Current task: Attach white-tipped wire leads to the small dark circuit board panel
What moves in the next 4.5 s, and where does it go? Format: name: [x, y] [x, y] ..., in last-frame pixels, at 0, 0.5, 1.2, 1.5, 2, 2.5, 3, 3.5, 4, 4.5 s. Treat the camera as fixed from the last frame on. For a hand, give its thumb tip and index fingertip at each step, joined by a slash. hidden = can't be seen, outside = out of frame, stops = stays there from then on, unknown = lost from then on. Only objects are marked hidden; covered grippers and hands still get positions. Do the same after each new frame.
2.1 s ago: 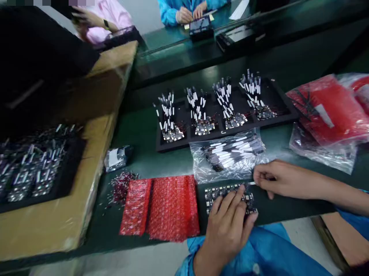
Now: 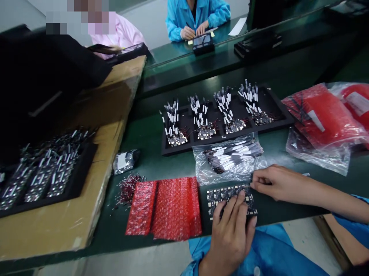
left hand: [254, 219]/[248, 205] [254, 218]/[251, 206] [255, 217]/[249, 204] [255, 216]/[248, 203] [254, 216]/[249, 205] [254, 216]/[248, 205] [253, 212]/[248, 200] [253, 211]/[247, 200] [252, 209]/[246, 198] [253, 212]/[247, 198]
right hand: [253, 185]/[261, 192] [252, 184]/[260, 192] [251, 184]/[259, 193] [251, 184]/[259, 193] [251, 184]/[260, 192] [250, 184]/[259, 192] [251, 183]/[260, 192] [252, 186]/[260, 193] [251, 185]/[258, 194] [245, 168]/[240, 169]

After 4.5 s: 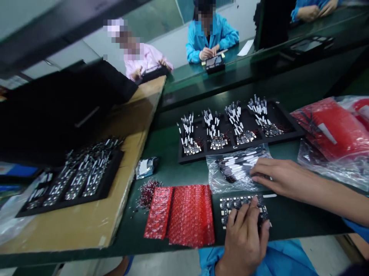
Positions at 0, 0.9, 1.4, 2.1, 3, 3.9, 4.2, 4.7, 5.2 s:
white-tipped wire lead: hidden hidden [249, 181] [263, 194] [263, 194] [262, 194] [262, 194] [263, 195] [258, 180]
left hand: [266, 223]/[260, 209] [262, 227]/[259, 214] [243, 226]/[241, 212] [255, 227]/[251, 216] [257, 222]/[252, 211] [257, 222]/[252, 212] [258, 221]/[253, 210] [257, 221]/[253, 211] [255, 229]/[251, 216]
right hand: [256, 177]/[252, 179] [244, 156]/[241, 160] [257, 185]/[261, 189] [268, 197]/[273, 203] [268, 199]/[274, 204] [268, 200]/[274, 204] [268, 200]/[275, 205] [268, 197]/[273, 205] [263, 184]/[268, 191]

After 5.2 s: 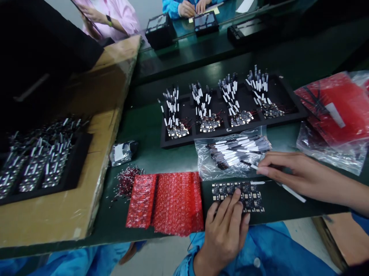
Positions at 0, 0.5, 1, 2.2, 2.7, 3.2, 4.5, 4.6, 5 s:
white-tipped wire lead: [254, 167] [246, 185] stops
left hand: [247, 215]/[243, 203] [240, 210]/[236, 202] [241, 210]/[238, 202] [243, 207]/[239, 199] [242, 206]/[239, 199] [241, 211]/[239, 203] [241, 209]/[239, 202] stops
right hand: [261, 172]/[264, 179] [249, 184]/[260, 189] [249, 182]/[260, 188] [248, 182]/[261, 188] [249, 185]/[260, 192] [249, 185]/[261, 192] [247, 183]/[261, 190] [248, 183]/[261, 190] [248, 186]/[260, 190]

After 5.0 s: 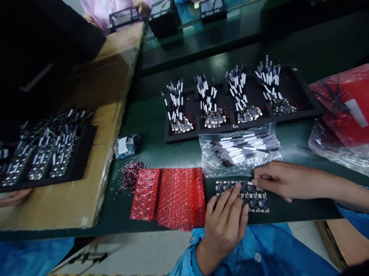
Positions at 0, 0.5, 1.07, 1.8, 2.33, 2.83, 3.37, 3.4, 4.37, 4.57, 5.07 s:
small bunch of white-tipped wire leads: hidden hidden hidden hidden hidden hidden hidden hidden hidden [233, 136] [250, 166]
right hand: [254, 186]/[267, 190] [254, 184]/[267, 191] [254, 183]/[267, 191] [255, 184]/[269, 192] [254, 182]/[267, 192] [263, 173]/[264, 177] [236, 145]/[235, 148] [236, 144]/[234, 148] unknown

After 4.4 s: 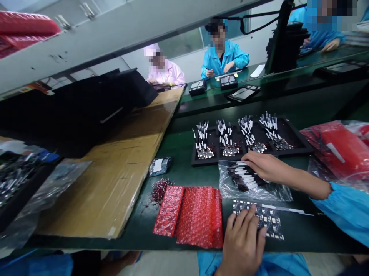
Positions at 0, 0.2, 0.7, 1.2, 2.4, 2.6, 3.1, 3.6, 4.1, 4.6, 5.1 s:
small bunch of white-tipped wire leads: hidden [245, 162] [259, 186] [259, 188] [258, 194] [258, 194] [258, 194] [258, 194] [258, 194] [260, 184] [256, 183]
left hand: [263, 231]/[261, 219] [262, 232]/[260, 219] [259, 230]/[259, 220] [255, 225]/[255, 215] [253, 225]/[251, 220] [254, 224]/[251, 220] [255, 223]/[253, 218] [255, 223]/[253, 216] [254, 222]/[253, 218] [256, 224]/[253, 217] [257, 229]/[254, 219]

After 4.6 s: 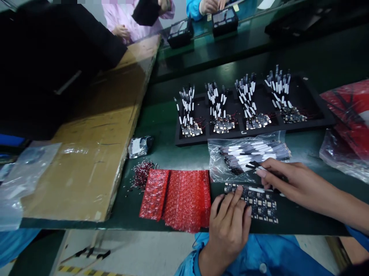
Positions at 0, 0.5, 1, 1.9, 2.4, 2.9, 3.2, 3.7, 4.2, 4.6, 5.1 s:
small bunch of white-tipped wire leads: [258, 169] [255, 169] [252, 182] [251, 184] [251, 185] [251, 184] [251, 184] [251, 183] [252, 183] [252, 183] [260, 171]
left hand: [249, 210]/[247, 202] [250, 218]/[248, 206] [242, 212]/[241, 206] [243, 210]/[241, 204] [245, 210]/[242, 203] [244, 209]/[242, 201] [244, 209]/[242, 201] [244, 209]/[243, 202] [245, 215]/[244, 206] [246, 210]/[243, 202] [247, 211]/[242, 201]
right hand: [260, 175]/[263, 180] [255, 183]/[257, 181] [249, 187]/[249, 188] [247, 188]/[248, 190] [247, 189]/[248, 191] [247, 188]/[248, 190] [247, 188]/[247, 189] [248, 189]/[248, 189] [249, 194]/[248, 190] [248, 188]/[248, 189] [258, 177]/[257, 178]

